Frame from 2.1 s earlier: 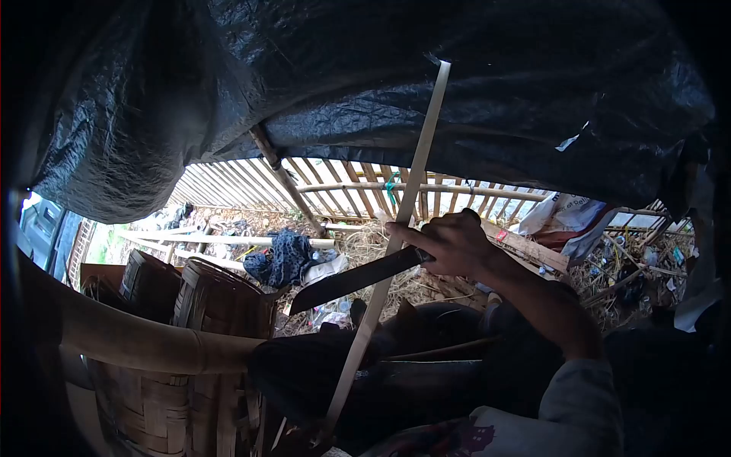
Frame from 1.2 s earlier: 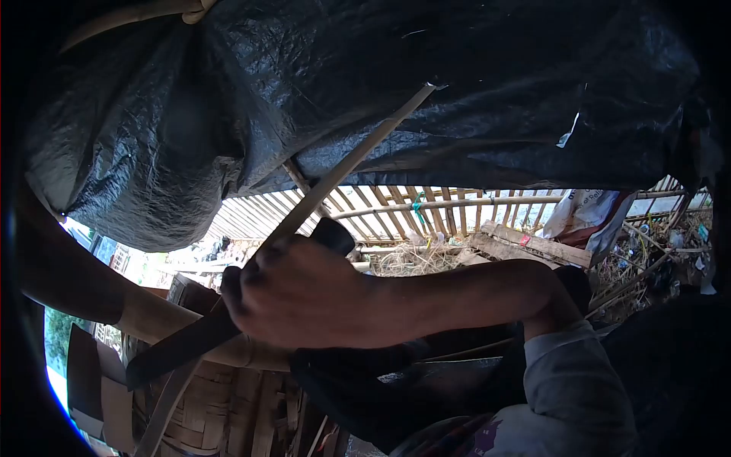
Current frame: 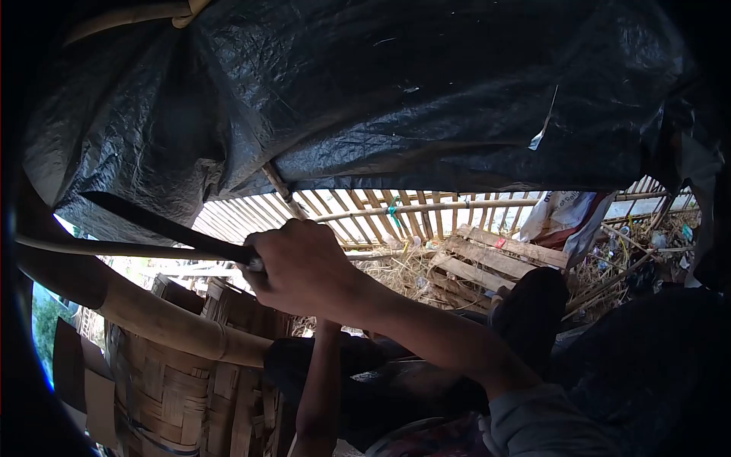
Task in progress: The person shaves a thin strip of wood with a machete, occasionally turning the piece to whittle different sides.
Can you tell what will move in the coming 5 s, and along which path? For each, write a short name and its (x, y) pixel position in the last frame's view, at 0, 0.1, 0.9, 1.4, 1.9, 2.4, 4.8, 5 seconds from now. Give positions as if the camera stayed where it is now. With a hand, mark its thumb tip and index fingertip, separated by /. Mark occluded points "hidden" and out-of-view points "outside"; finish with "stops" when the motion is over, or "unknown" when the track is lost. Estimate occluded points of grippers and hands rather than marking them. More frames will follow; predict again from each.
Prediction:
long thin bamboo strip: (194, 254) (220, 247) (435, 208) (404, 234) (454, 274) (440, 327) (441, 328) (443, 312)
dark-bladed machete: (183, 234) (219, 220) (453, 242) (535, 220) (564, 215) (551, 239) (488, 276) (492, 266)
left hand: (341, 252)/(326, 237) (356, 251)/(343, 236) (388, 238)/(382, 223) (476, 217)/(475, 199) (427, 292)/(424, 282) (400, 358)/(406, 340) (384, 394)/(401, 393) (417, 353)/(429, 346)
right hand: (250, 266)/(263, 255) (283, 257)/(295, 250) (462, 191)/(446, 191) (554, 181)/(544, 175) (561, 195)/(549, 193) (551, 235)/(539, 243) (466, 296)/(459, 289) (464, 304)/(465, 294)

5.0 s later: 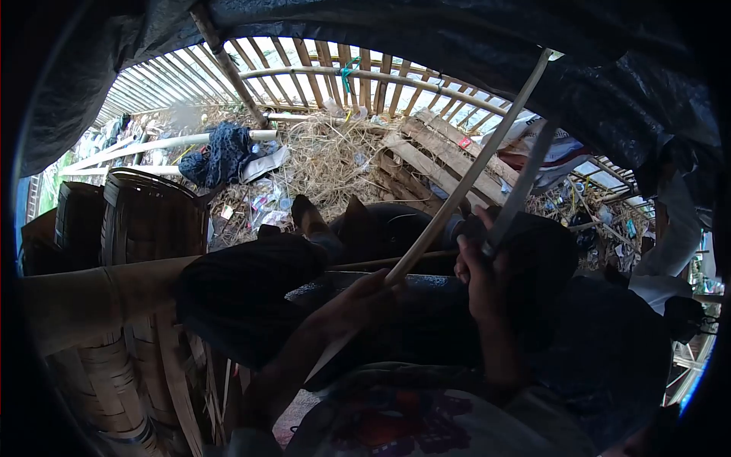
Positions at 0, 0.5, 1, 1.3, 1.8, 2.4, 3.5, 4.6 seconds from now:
long thin bamboo strip: (427, 236) (433, 219) (428, 193) (428, 172) (432, 163) (438, 160) (440, 166) (432, 177)
dark-bladed machete: (514, 200) (384, 223) (412, 170) (418, 150) (508, 103) (452, 112) (467, 110) (455, 118)
left hand: (389, 292)/(400, 277) (406, 263)/(415, 250) (405, 234)/(407, 225) (393, 225)/(395, 214) (384, 230)/(387, 207) (381, 236)/(387, 210) (378, 251)/(387, 221) (377, 257)/(384, 233)
right hand: (465, 239)/(465, 223) (437, 250)/(446, 243) (465, 193)/(475, 188) (472, 166)/(483, 167) (516, 132)/(526, 135) (494, 146)/(503, 148) (504, 140)/(513, 142) (494, 143)/(505, 147)

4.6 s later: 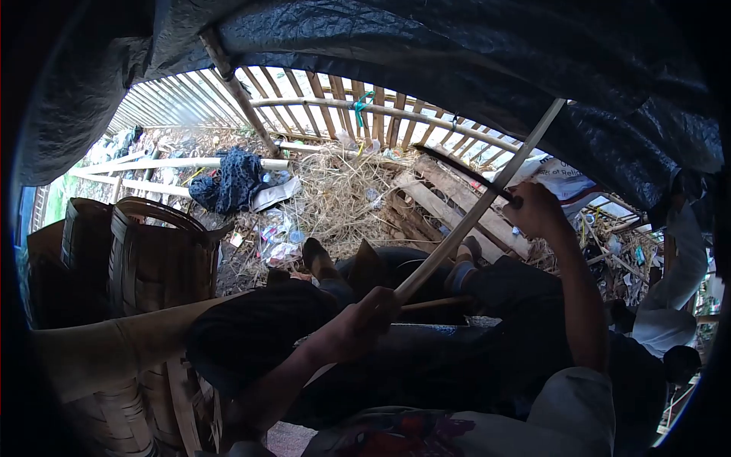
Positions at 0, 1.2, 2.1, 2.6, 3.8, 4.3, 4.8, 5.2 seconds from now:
dark-bladed machete: (471, 175) (556, 144) (448, 201) (541, 163) (406, 290) (499, 166) (557, 146) (475, 154)
left hand: (387, 326)/(394, 304) (392, 324)/(392, 306) (388, 322)/(391, 309) (382, 318)/(390, 303) (385, 310)/(399, 305) (378, 323)/(387, 296) (358, 324)/(379, 315) (331, 367)/(345, 352)
right hand: (509, 204)/(520, 206) (549, 169)/(557, 166) (492, 225)/(505, 223) (541, 195)/(551, 203) (462, 288)/(466, 273) (521, 209)/(529, 216) (550, 174)/(554, 178) (508, 201)/(518, 203)

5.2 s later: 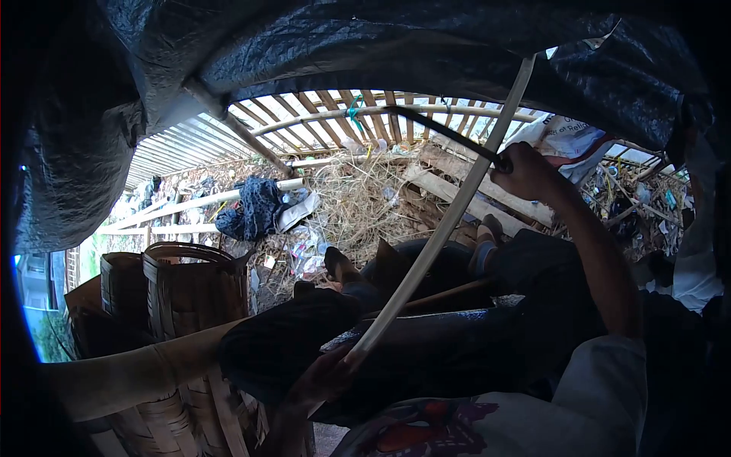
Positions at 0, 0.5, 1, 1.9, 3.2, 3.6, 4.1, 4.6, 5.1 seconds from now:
dark-bladed machete: (451, 134) (416, 259) (499, 130) (523, 119) (517, 116) (550, 90) (528, 108) (536, 101) (486, 117)
left hand: (345, 365)/(359, 349) (322, 421)/(317, 406) (313, 405)/(316, 403) (318, 408)/(317, 397) (322, 398)/(323, 388) stops
right hand: (497, 173)/(510, 172) (488, 246)/(489, 230) (525, 173)/(535, 172) (526, 146)/(534, 148) (528, 141)/(537, 140) (553, 122)/(560, 119) (538, 132)/(545, 133) (539, 127)/(546, 127) (526, 146)/(536, 144)

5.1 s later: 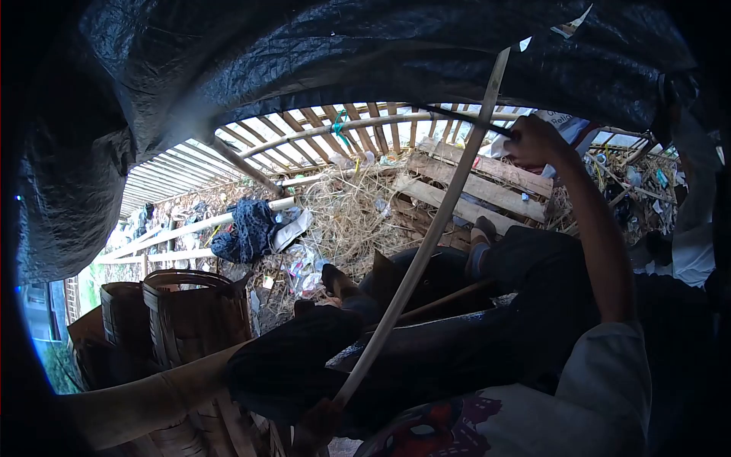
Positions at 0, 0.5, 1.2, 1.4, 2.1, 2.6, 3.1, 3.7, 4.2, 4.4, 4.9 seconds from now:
long thin bamboo strip: (431, 239) (431, 240) (434, 239) (432, 241) (434, 242) (436, 240) (435, 268) (523, 264) (506, 281) (492, 298) (446, 310)
dark-bladed machete: (468, 120) (510, 101) (500, 114) (511, 111) (521, 89) (499, 117) (451, 192) (576, 267) (561, 274) (547, 298) (464, 351)
left hand: (334, 415)/(335, 402) (335, 412)/(338, 403) (337, 410)/(338, 404) (339, 411)/(340, 403) (336, 410)/(336, 410) (350, 412)/(347, 397) (389, 348)/(402, 342) (465, 358)/(476, 346) (457, 370)/(465, 357) (438, 393)/(449, 379) (383, 426)/(393, 417)
right hand: (510, 145)/(520, 141) (514, 126)/(523, 125) (512, 134)/(521, 131) (520, 130)/(528, 127) (530, 120)/(535, 125) (474, 129)/(480, 141) (426, 277)/(441, 281) (515, 265)/(506, 273) (499, 282)/(492, 292) (476, 314)/(467, 325) (403, 376)/(400, 381)

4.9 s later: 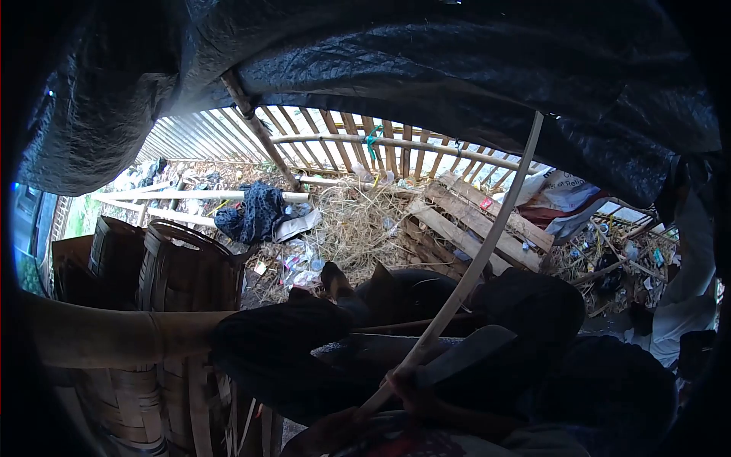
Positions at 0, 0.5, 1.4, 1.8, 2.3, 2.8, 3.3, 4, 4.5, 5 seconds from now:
long thin bamboo strip: (442, 321) (407, 367) (366, 285) (385, 226) (373, 225) (382, 231) (388, 228) (378, 221) (380, 222) (374, 224)
dark-bladed machete: (451, 361) (441, 393) (379, 249) (423, 197) (405, 215) (360, 258) (399, 181) (396, 174) (399, 169) (401, 171)
left hand: (358, 420)/(368, 414) (344, 441)/(359, 426) (334, 372)/(341, 369) (336, 339)/(350, 338) (333, 349)/(347, 344) (363, 297)/(372, 287) (371, 289)/(379, 284) (365, 270)/(377, 273) (370, 295)/(364, 258) (363, 296)/(362, 271)
right hand: (390, 373)/(385, 378) (367, 412)/(375, 410) (357, 322)/(364, 323) (439, 255)/(445, 252) (423, 268)/(429, 263) (413, 273)/(422, 247) (445, 210)/(456, 200) (446, 181)/(452, 175) (448, 172)/(450, 163) (454, 167)/(452, 156)

